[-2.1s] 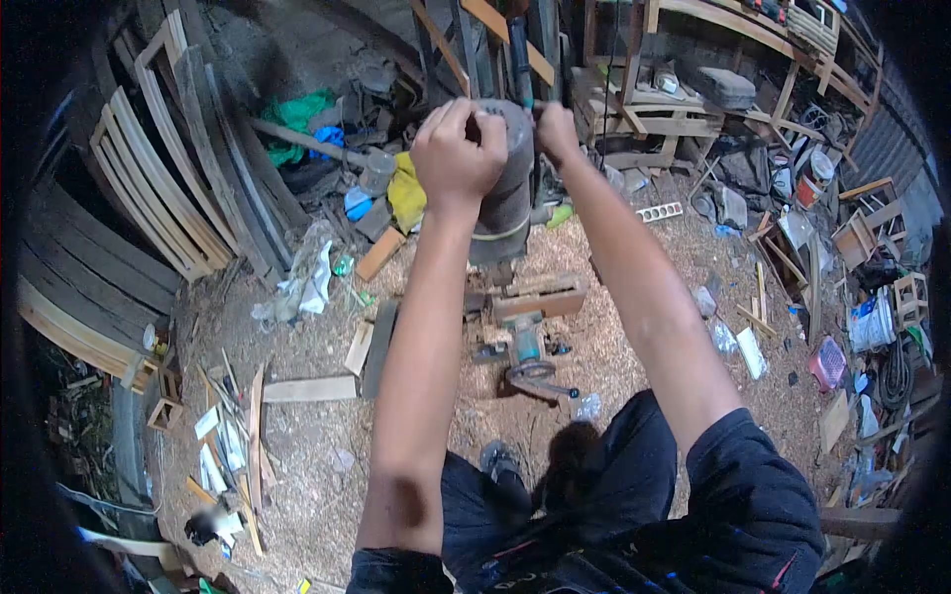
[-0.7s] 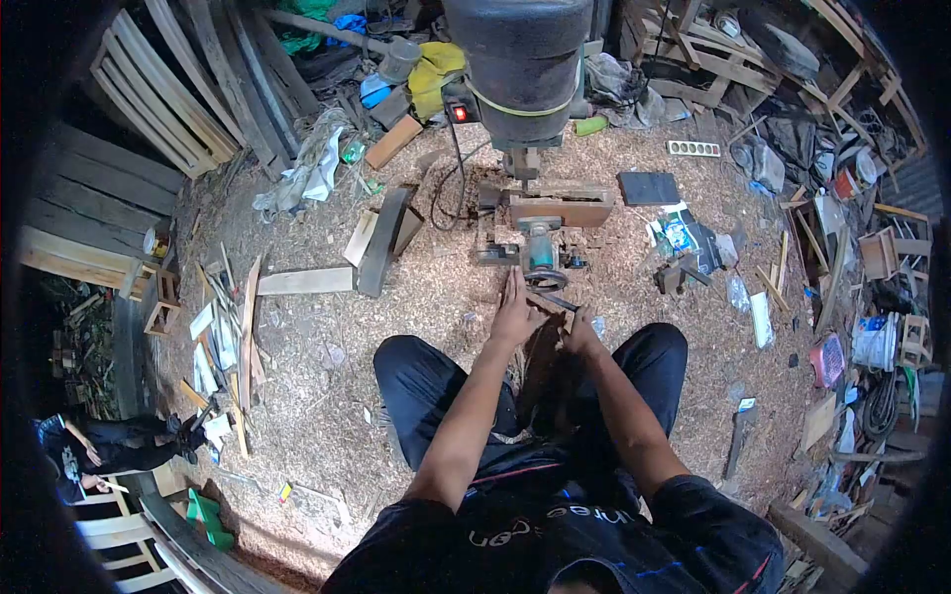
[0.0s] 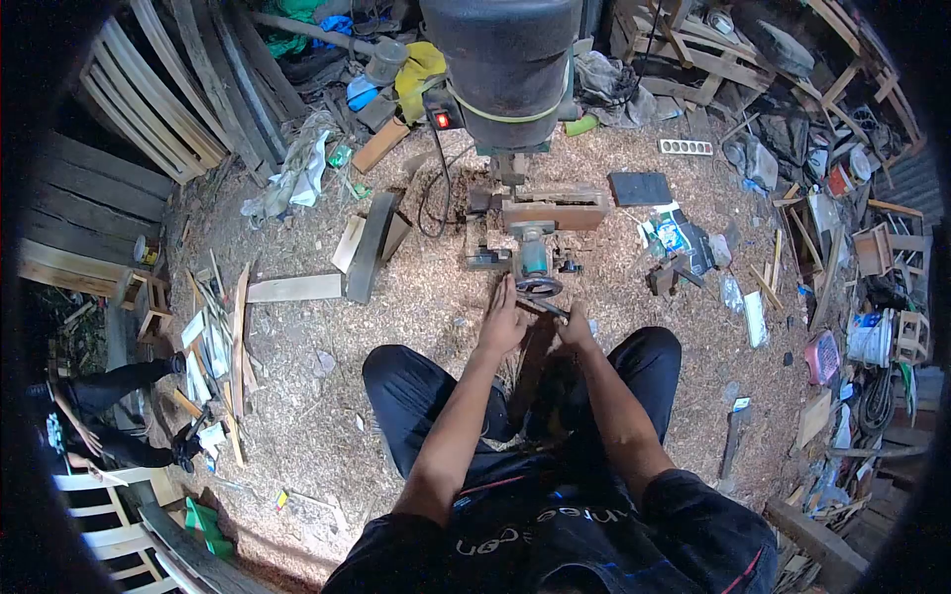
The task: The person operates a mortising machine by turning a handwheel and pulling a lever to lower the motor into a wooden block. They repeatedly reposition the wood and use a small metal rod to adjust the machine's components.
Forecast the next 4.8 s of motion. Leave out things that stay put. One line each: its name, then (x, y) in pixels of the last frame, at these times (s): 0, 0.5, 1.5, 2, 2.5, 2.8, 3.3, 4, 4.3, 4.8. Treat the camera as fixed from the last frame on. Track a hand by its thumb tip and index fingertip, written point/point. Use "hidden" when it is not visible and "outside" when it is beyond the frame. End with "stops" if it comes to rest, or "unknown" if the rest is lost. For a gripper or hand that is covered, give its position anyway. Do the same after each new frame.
long green lever with black grip: outside outside hidden hidden (588, 9) (596, 30) (596, 57) (614, 127) (600, 167) (612, 187)
grey mortiser motor head: (502, 67) (502, 67) (531, 47) (533, 56) (536, 65) (535, 68) (535, 70) (536, 83) (536, 91) (538, 83)
left hand: (521, 311)/(506, 275) (458, 120)/(443, 83) outside unknown
right hand: (554, 318)/(571, 302) (591, 171)/(620, 133) outside unknown

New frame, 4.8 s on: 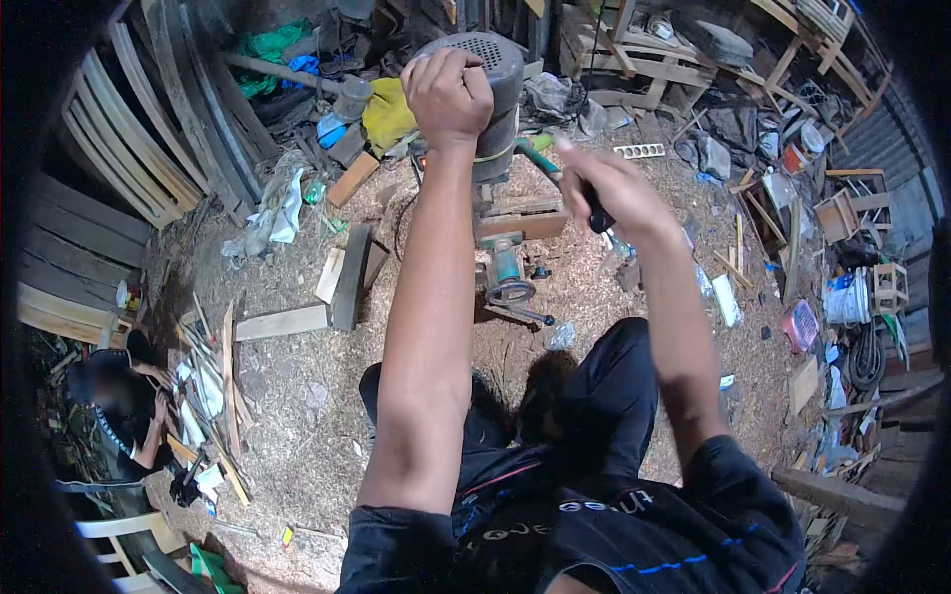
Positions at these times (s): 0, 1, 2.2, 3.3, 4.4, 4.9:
long green lever with black grip: (556, 172) (553, 194) (538, 234) (518, 73) stops
grey mortiser motor head: (495, 107) (502, 132) (495, 121) (485, 81) (463, 93) (463, 93)
left hand: (470, 64)/(476, 65) (473, 69)/(473, 76) (470, 91)/(480, 90) (463, 26)/(477, 27) (510, 328)/(498, 293) (505, 316)/(492, 283)
right hand: (565, 144)/(569, 201) (558, 236)/(571, 245) (539, 299)/(551, 278) (516, 35)/(521, 34) (523, 341)/(545, 315) (539, 318)/(545, 321)

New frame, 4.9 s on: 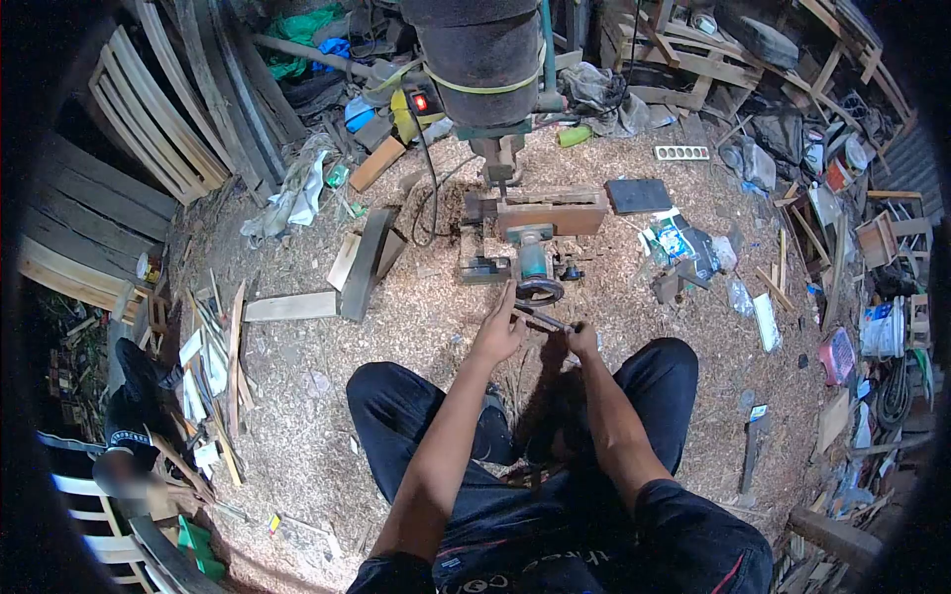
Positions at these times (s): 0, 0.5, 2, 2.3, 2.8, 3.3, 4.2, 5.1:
long green lever with black grip: (548, 45) (548, 45) outside (562, 12) (567, 27) (592, 104) (588, 129) (579, 197)
grey mortiser motor head: (480, 56) (480, 56) (505, 49) (507, 54) (512, 55) (514, 73) (514, 69) (514, 83)
left hand: (522, 318)/(510, 278) (475, 245)/(467, 220) outside outside outside outside outside (490, 9)/(477, 11)
right hand: (563, 325)/(570, 329) (586, 259)/(594, 248) outside outside outside (627, 56)/(615, 100) (606, 72)/(598, 186) (616, 304)/(609, 319)

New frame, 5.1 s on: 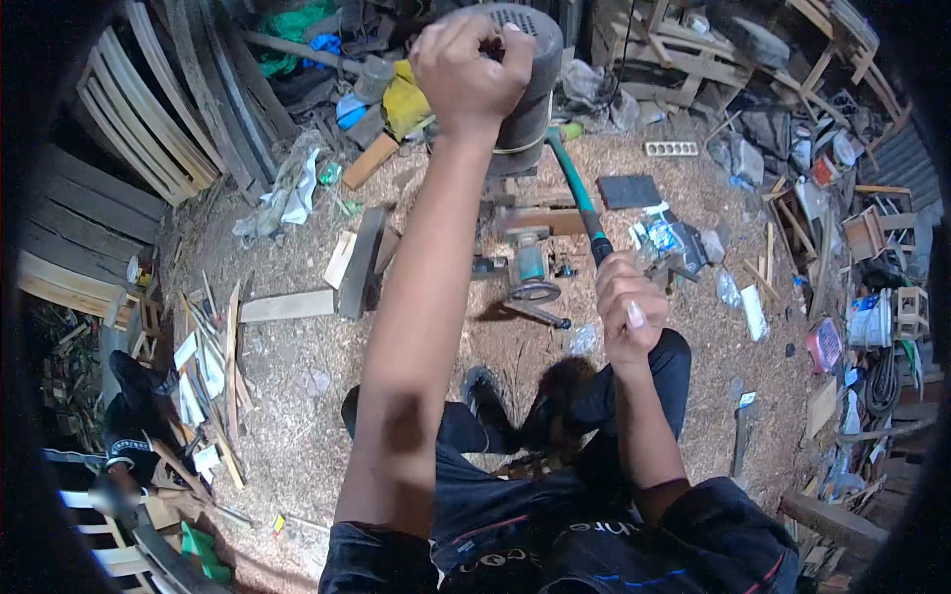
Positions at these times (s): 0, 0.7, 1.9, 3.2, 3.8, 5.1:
long green lever with black grip: (584, 205) (575, 92) (558, 49) (558, 49) (558, 49) hidden
grey mortiser motor head: (520, 92) (516, 66) (509, 47) (495, 92) stops
round metal handwheel: (532, 293) (532, 293) (532, 293) (543, 325) (535, 288) (539, 301)
left hand: (511, 27)/(497, 27) outside outside (518, 350)/(511, 332) (515, 299)/(509, 288) (514, 261)/(515, 275)
right hand: (624, 308)/(616, 320) outside outside/(535, 9) (569, 315)/(582, 304) (570, 287)/(575, 282) (569, 267)/(565, 272)

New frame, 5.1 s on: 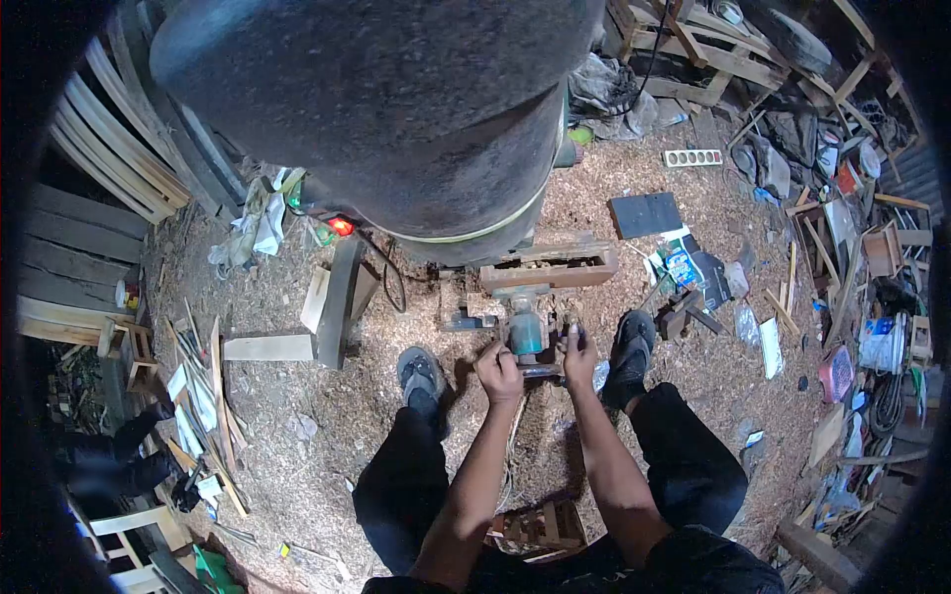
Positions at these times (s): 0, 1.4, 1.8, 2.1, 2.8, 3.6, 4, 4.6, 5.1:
metal rod handle with black knob: (541, 373) (541, 373) (541, 373) (541, 373) (541, 373) (547, 378) (527, 390) (499, 397) (468, 399)
round metal handwheel: (536, 367) (534, 368) (535, 370) (539, 366) (534, 371) (534, 369) (514, 371) (498, 372) (494, 372)
left hand: (504, 349)/(506, 362) (505, 349)/(509, 358) (506, 348)/(509, 355) (506, 349)/(506, 357) (505, 349)/(509, 356) (504, 351)/(505, 359) (485, 352)/(488, 356) (458, 370)/(473, 366) (424, 394)/(448, 380)
right hand: (573, 328)/(569, 330) (570, 354)/(546, 361) (577, 335)/(591, 332) (567, 329)/(579, 329) (564, 333)/(568, 331) (560, 370)/(565, 382) (542, 389)/(543, 399) (504, 408)/(499, 409) (455, 414)/(463, 403)

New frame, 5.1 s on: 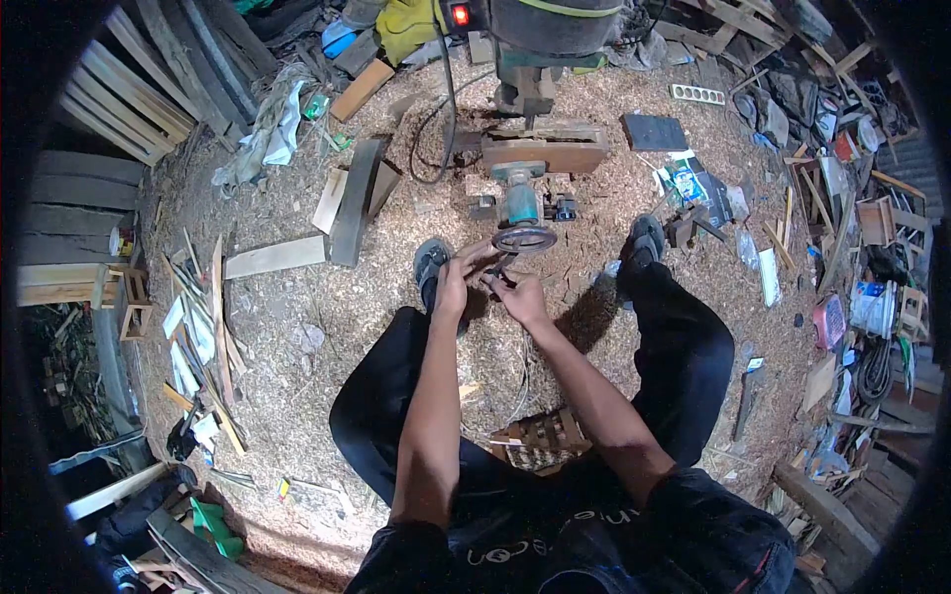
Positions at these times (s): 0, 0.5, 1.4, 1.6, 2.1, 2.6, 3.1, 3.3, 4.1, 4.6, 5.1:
long green lever with black grip: hidden hidden outside outside outside outside (689, 13) (676, 67) outside (634, 133) outside
grey mortiser motor head: (550, 27) (550, 27) (550, 27) outside outside outside outside outside outside outside outside
left hand: (459, 254)/(482, 245) (450, 262)/(463, 256) (472, 221)/(473, 199) unknown
right hand: (488, 279)/(495, 271) (497, 278)/(513, 271) (597, 216)/(599, 212) outside unknown

